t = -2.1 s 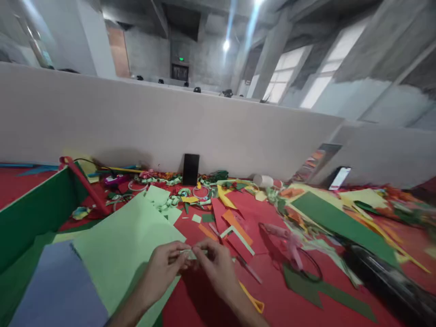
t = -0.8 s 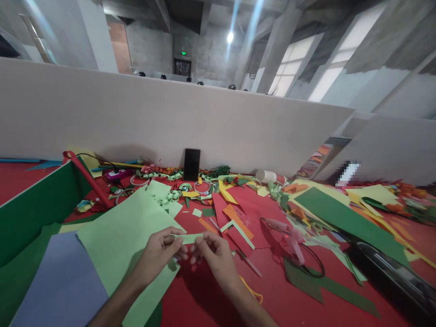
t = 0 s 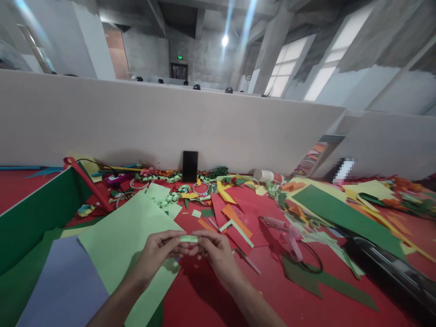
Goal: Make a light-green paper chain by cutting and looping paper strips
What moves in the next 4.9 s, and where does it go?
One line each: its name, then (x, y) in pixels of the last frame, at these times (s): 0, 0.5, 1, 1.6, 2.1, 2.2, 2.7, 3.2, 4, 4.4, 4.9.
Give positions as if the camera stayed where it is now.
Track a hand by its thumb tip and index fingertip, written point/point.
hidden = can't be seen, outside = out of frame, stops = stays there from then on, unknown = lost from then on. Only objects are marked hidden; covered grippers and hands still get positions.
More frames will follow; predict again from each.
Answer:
light-green paper strip: (189, 239) (190, 245) (188, 241) (189, 241) (189, 246) (191, 247) (192, 243) (198, 240) (184, 271) stops
large light-green paper sheet: (130, 251) (130, 251) (130, 251) (130, 251) (130, 251) (130, 251) (130, 251) (130, 251) (140, 255) (139, 262) (109, 272)
left hand: (184, 236)/(187, 234) (191, 241)/(191, 247) (186, 237)/(188, 234) (186, 235)/(190, 238) (190, 242)/(193, 246) (190, 244)/(192, 247) (193, 247)/(192, 257) (196, 245)/(193, 260) (138, 211)/(132, 202) (120, 220)/(119, 216) unknown
right hand: (198, 235)/(191, 234) (190, 242)/(191, 247) (196, 236)/(192, 237) (195, 234)/(192, 240) (192, 238)/(190, 244) (192, 238)/(191, 247) (189, 243)/(192, 249) (193, 238)/(198, 250) (179, 260)/(185, 274) (181, 258)/(184, 272) (181, 257)/(181, 271)

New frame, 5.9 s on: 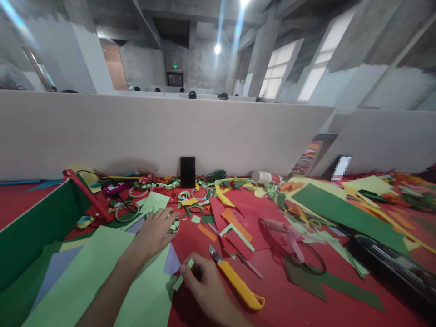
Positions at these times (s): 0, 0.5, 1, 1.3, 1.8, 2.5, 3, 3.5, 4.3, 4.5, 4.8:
light-green paper strip: (184, 274) (186, 269) (193, 247) (195, 245) (199, 247) (201, 246) (204, 250) (193, 251) (191, 251) (190, 250) (192, 256)
light-green paper chain: (171, 224) (165, 218) (164, 222) (163, 223) (171, 226) stops
left hand: (172, 230)/(179, 216) (174, 238)/(178, 229) (180, 236)/(182, 235) (184, 242)/(185, 239) (193, 252)/(197, 253) (199, 258)/(197, 277) (201, 257)/(201, 280) (193, 251)/(202, 261) (192, 255)/(188, 276) (189, 258)/(191, 270) (191, 258)/(193, 273)
right hand: (179, 264)/(182, 278) (184, 259)/(187, 273) (196, 244)/(197, 247) (199, 240)/(198, 244) (200, 241)/(202, 250) (199, 244)/(203, 256) (210, 231)/(215, 253) (198, 246)/(192, 243) (196, 248)/(192, 268) (197, 250)/(189, 263) (195, 251)/(190, 249)

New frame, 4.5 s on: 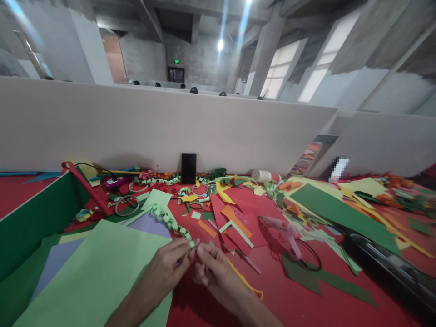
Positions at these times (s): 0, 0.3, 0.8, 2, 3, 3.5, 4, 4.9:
light-green paper strip: (192, 244) (194, 250) (196, 260) (199, 261) (187, 238) (190, 241) (191, 241) (193, 243)
left hand: (191, 252)/(193, 264) (192, 253)/(194, 266) (196, 254)/(193, 274) (200, 262)/(201, 281) (185, 239)/(184, 255) (186, 241)/(185, 259) stops
right hand: (199, 245)/(191, 257) (197, 246)/(191, 244) (196, 248)/(200, 258) (200, 260)/(204, 263) (187, 168)/(195, 166) (184, 172)/(199, 168) (195, 171)/(198, 168) (184, 173)/(201, 168)

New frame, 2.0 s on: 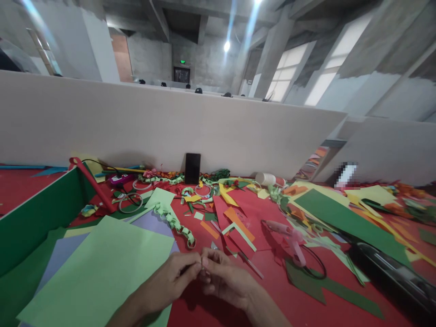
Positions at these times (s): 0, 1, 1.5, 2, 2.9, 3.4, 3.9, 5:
light-green paper strip: (202, 262) (190, 238) (193, 241) (194, 241) (196, 244) (194, 242) stops
left hand: (203, 263)/(203, 282) (188, 239)/(187, 255) (189, 242)/(188, 259) stops
right hand: (204, 262)/(207, 265) (191, 168)/(199, 166) (188, 172)/(203, 168) (198, 172)/(201, 169) (188, 172)/(204, 169) (190, 171)/(203, 167) unknown

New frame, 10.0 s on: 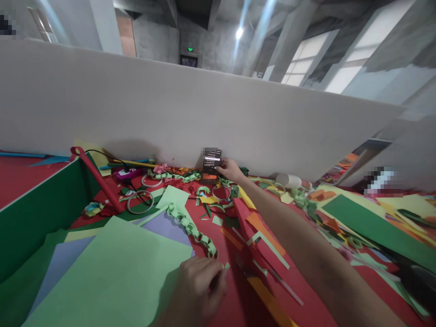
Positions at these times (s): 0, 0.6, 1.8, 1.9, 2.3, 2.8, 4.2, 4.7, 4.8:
left hand: (220, 267)/(219, 289) (220, 267)/(220, 289) (224, 270)/(221, 289) (226, 270)/(222, 294) (218, 254)/(216, 267) (228, 264)/(220, 264) (216, 252)/(213, 251) (223, 269)/(220, 260) (224, 274)/(219, 265)
right hand: (214, 165)/(215, 163) (214, 164)/(214, 161) (232, 277)/(227, 274) (233, 275)/(231, 277) (248, 271)/(245, 278) (241, 277)/(237, 277) (243, 272)/(236, 275) (240, 272)/(231, 267) (241, 271)/(232, 266)

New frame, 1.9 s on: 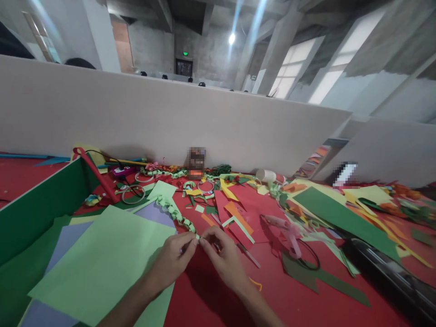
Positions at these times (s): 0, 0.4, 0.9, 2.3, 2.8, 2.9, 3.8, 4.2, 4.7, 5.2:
light-green paper chain: (175, 212) (175, 212) (175, 212) (174, 213) (173, 214) (173, 214) (174, 218) (174, 218) (173, 218) (176, 223)
left hand: (198, 238)/(195, 255) (191, 225)/(191, 236) (198, 231)/(195, 235) (192, 225)/(191, 227) (196, 236)/(196, 233) (196, 240)/(195, 236) (200, 244)/(199, 246) (197, 234)/(199, 237) (202, 243)/(200, 250) (201, 241)/(195, 254)
right hand: (202, 239)/(202, 242) (213, 236)/(211, 242) (208, 241)/(206, 242) (209, 236)/(206, 240) (207, 237)/(203, 236) (208, 236)/(203, 235) (206, 239)/(202, 235) (206, 236)/(204, 236) (205, 238)/(203, 239) (203, 246)/(196, 245)

